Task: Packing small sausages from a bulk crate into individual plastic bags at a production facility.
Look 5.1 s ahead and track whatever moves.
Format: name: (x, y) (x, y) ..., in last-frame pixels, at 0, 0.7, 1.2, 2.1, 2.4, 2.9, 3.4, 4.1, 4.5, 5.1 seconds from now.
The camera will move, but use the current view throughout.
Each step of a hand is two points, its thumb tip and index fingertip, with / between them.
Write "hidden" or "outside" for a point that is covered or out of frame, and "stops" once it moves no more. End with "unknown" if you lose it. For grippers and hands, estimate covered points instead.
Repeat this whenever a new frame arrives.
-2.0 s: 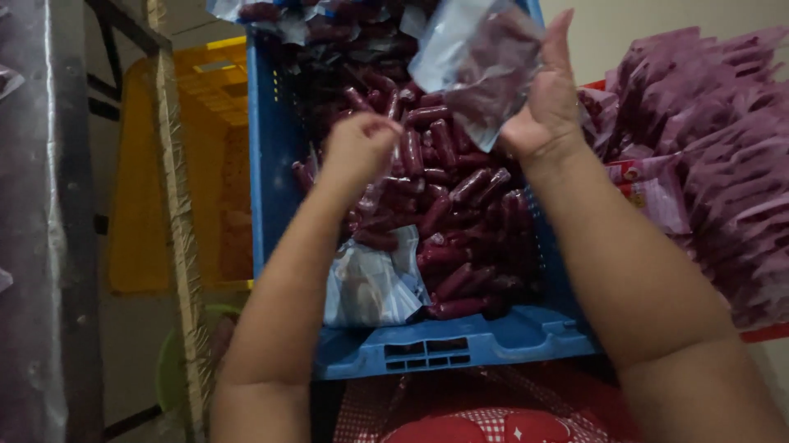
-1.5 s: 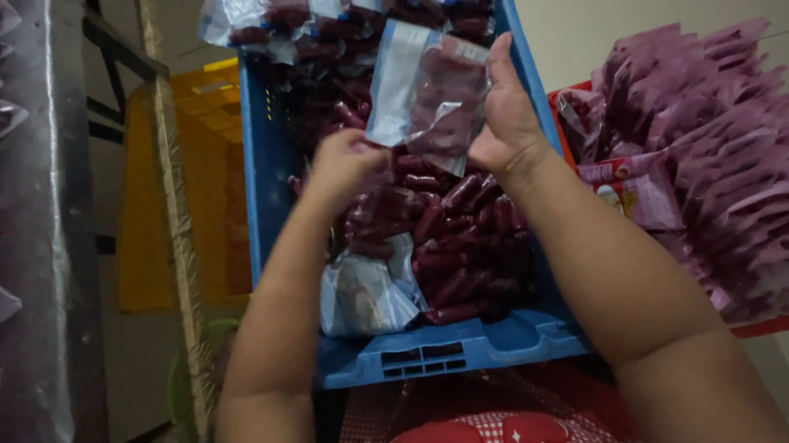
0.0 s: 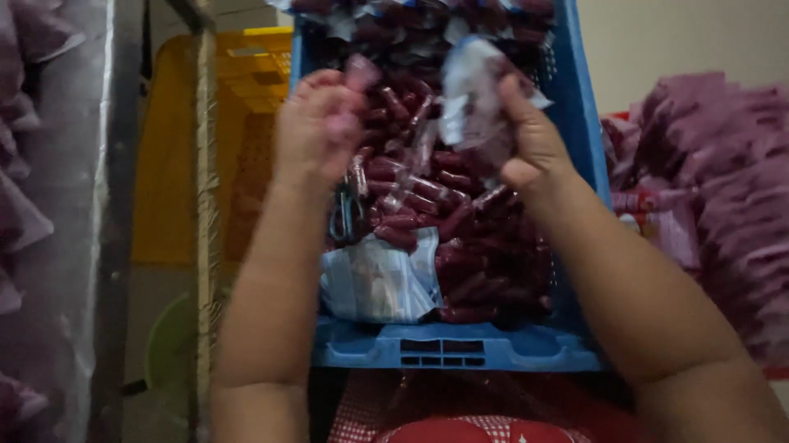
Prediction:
clear and blue bag of sausages: (481, 105) (520, 93) (514, 82) (504, 83) (501, 82) (502, 85) (491, 87) (430, 83) outside hidden
long strip of clear sausage casing: (413, 166) (413, 166) (413, 166) (370, 133) (360, 129) (315, 76) (390, 182) (409, 177) stops
crumpled scrap of sausage casing: (349, 105) (287, 184) hidden hidden hidden hidden hidden hidden hidden hidden
left hand: (349, 98)/(329, 79) (238, 184)/(252, 173) (306, 117)/(304, 100) (368, 122)/(368, 123) (331, 69)/(337, 71) (329, 69)/(338, 60) (365, 119)/(360, 78) (421, 45)/(418, 43) outside (301, 19)/(284, 11)
right hand: (504, 81)/(486, 77) (544, 73)/(532, 62) (522, 79)/(524, 70) (518, 76)/(516, 68) (516, 75)/(515, 68) (516, 74)/(516, 66) (519, 67)/(502, 63) (535, 70)/(481, 90) (529, 72)/(488, 85) (471, 103)/(459, 107)

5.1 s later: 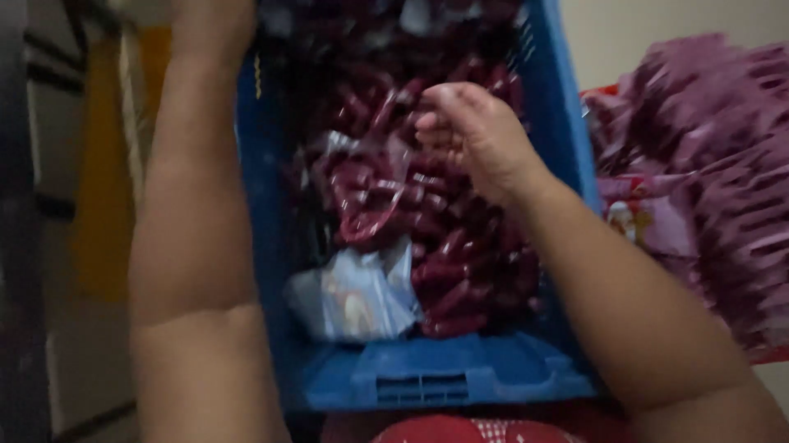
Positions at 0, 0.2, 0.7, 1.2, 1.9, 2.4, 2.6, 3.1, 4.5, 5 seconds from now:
clear and blue printed plastic bag: hidden (346, 294) (347, 296) (341, 223) (440, 99) (429, 126) (421, 145) (426, 155) (434, 156) (437, 152)
long strip of clear sausage casing: (370, 191) (370, 191) (370, 191) (370, 191) (370, 191) (370, 191) (370, 191) (370, 191) (370, 191) (376, 228)
left hand: (236, 10)/(215, 0) (286, 80)/(276, 71) (287, 182)/(291, 172) (315, 223)/(307, 194) (429, 132)/(425, 121) (361, 123)/(347, 118) (285, 155)/(290, 149) (301, 171)/(294, 171) (333, 172)/(335, 145) (351, 190)/(365, 155)
right hand: (436, 102)/(424, 106) (367, 231)/(363, 222) (364, 264)/(369, 260) (382, 188)/(382, 173) (430, 101)/(426, 96) (463, 83)/(456, 40) (461, 103)/(430, 86) (446, 100)/(435, 83) stops

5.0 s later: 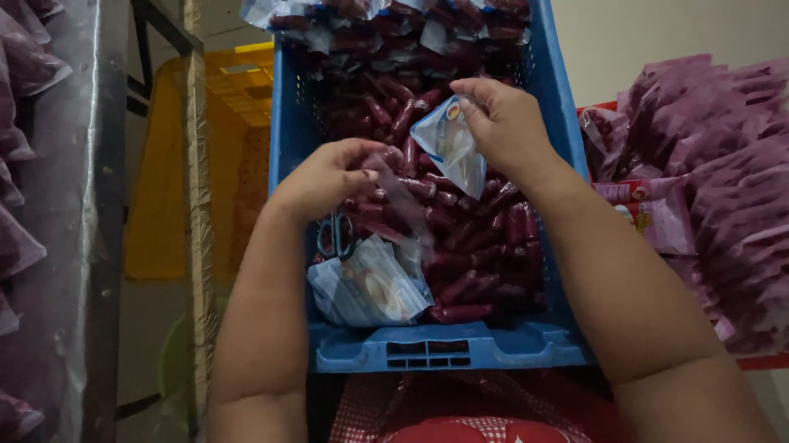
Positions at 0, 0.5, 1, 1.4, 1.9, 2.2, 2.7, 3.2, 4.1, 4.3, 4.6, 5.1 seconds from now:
clear and blue printed plastic bag: (451, 144) (445, 148) (445, 165) (421, 143) (420, 145) (425, 131) (432, 106) (455, 83) (430, 115) (426, 124) (436, 126) (455, 99)
long strip of clear sausage casing: (397, 197) (441, 249) stops
small red sausage: hidden (414, 154) (422, 151) (429, 148) (418, 157) (425, 143) (437, 119) (448, 112) (430, 150) (436, 147) (444, 143) (458, 138)
small red sausage: hidden hidden hidden hidden hidden hidden hidden hidden (390, 120) (403, 127) (421, 138) (461, 116)
left hand: (375, 179)/(388, 151) (405, 175)/(406, 146) (412, 175)/(415, 175) (401, 159)/(403, 166) (402, 162)/(401, 170) (407, 149)/(405, 146) (334, 127)/(325, 126) (426, 156)/(402, 162) (387, 124)/(371, 106) (414, 133)/(400, 131) (417, 139)/(407, 148) (383, 167)/(390, 164)
right hand: (462, 103)/(454, 86) (449, 123)/(431, 103) (437, 120)/(424, 115) (449, 117)/(459, 50) (427, 144)/(419, 133) (422, 139)/(419, 120) (445, 114)/(438, 101) (466, 110)/(453, 84) (449, 93)/(436, 103) (433, 108)/(427, 115) (438, 112)/(438, 112) (506, 57)/(455, 65)

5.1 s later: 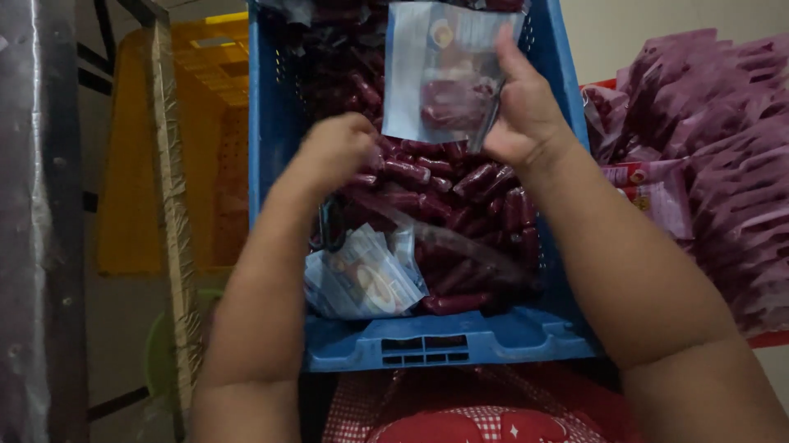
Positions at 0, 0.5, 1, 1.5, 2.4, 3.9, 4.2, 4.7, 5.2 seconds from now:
clear and blue printed plastic bag: (446, 74) (450, 68) (410, 104) (430, 104) (442, 84) (461, 56) (455, 62) (430, 91) (420, 115)
small red sausage: (450, 117) (450, 117) (427, 153) (433, 145) (443, 133) (454, 112) (452, 119) hidden hidden
small red sausage: (454, 94) (454, 91) (427, 130) (435, 122) (448, 109) (464, 89) (461, 94) hidden hidden
small red sausage: hidden (365, 130) (382, 111) (390, 113) (452, 87) (473, 66) (470, 70) hidden hidden
small red sausage: hidden hidden hidden hidden (348, 93) (484, 41) (481, 43) (453, 68) hidden
small red sausage: hidden hidden hidden hidden hidden hidden (359, 92) (379, 87) (408, 97)
left hand: (370, 149)/(378, 146) (369, 147)/(369, 135) (367, 129)/(363, 117) (368, 116)/(347, 115) (343, 95)/(334, 77) (420, 160)/(424, 136) (387, 117)/(384, 90) (378, 86)/(367, 66) (409, 99)/(398, 97)
right hand: (502, 27)/(446, 37) (512, 25)/(444, 42) (452, 62)/(405, 82) (431, 89)/(428, 90) (509, 27)/(443, 44) (557, 12)/(471, 21) (546, 9)/(462, 27) (512, 28)/(422, 55) (419, 85)/(408, 96)

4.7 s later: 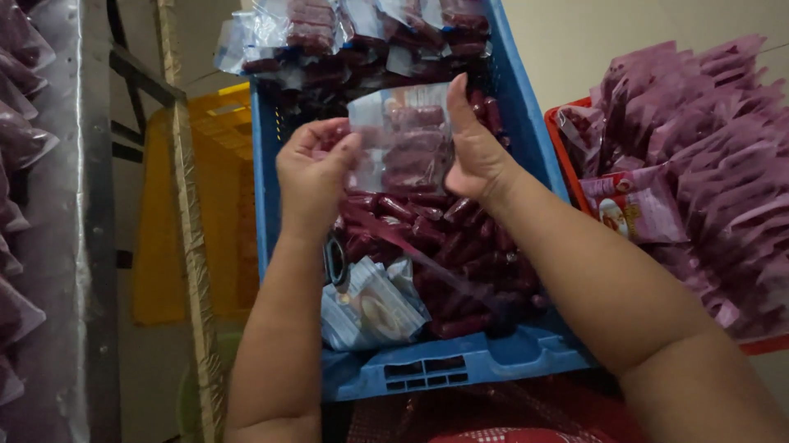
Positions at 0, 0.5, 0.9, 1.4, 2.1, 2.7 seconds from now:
clear and blue printed plastic bag: (401, 138) (397, 158) (399, 164) (393, 165) (425, 125) (451, 118)
long strip of clear sausage casing: (419, 256) (419, 256) (419, 256) (419, 256) (255, 183) hidden
small red sausage: (357, 139) (385, 144) hidden hidden hidden hidden
left hand: (356, 138)/(345, 123) (385, 146)/(376, 145) (382, 146)/(368, 159) (387, 149)/(376, 147) (127, 92)/(127, 96) (268, 184)/(260, 188)
right hand: (458, 81)/(391, 108) (392, 134)/(385, 143) (398, 127)/(389, 145) (395, 129)/(386, 145) (447, 89)/(429, 101) (479, 83)/(460, 93)

